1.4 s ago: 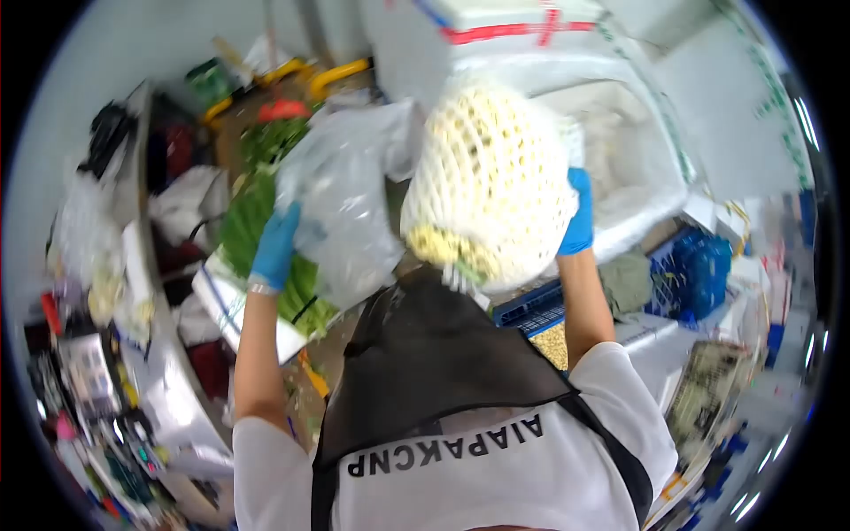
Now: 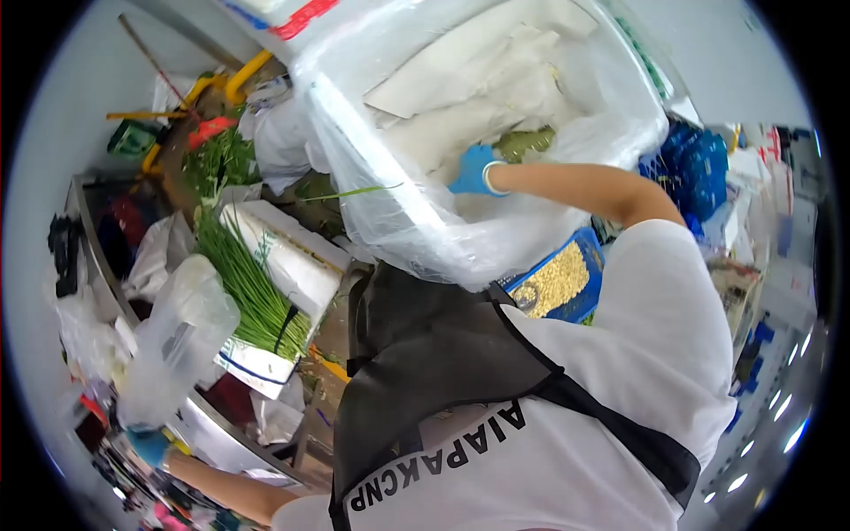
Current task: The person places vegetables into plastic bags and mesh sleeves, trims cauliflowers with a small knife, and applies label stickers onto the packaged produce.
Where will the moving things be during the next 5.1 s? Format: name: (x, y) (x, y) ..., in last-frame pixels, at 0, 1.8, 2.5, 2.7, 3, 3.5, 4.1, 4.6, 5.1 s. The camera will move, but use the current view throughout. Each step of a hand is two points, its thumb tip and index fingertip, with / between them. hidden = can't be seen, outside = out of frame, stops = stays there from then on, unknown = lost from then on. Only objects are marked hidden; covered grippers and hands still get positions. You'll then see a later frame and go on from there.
cauliflower in white mesh sleeve: hidden (558, 68) (558, 68) (508, 38) (537, 42) (493, 68) (299, 445) (347, 492) (335, 475)
clear plastic bag: (179, 339) (180, 445) (180, 445) (180, 445) (180, 445) (180, 445) (180, 445) (180, 445) hidden
white packing paper sheet: (458, 56) (467, 44) (508, 24) (502, 20) (522, 43) (522, 43) (522, 43) (522, 43) hidden
left hand: (143, 424)/(144, 422) (170, 260)/(159, 231) (453, 93)/(453, 97) (467, 89)/(472, 93) (487, 80)/(505, 95) (421, 70)/(468, 55) (270, 428)/(236, 371) (311, 486)/(310, 465) (326, 471)/(324, 457)
right hand: (464, 189)/(472, 159) (501, 40)/(530, 29) (527, 44)/(515, 30) (527, 41)/(515, 19) (564, 42)/(550, 14) (586, 101)/(574, 50) (336, 410)/(258, 350) (317, 500)/(293, 499) (325, 485)/(314, 477)

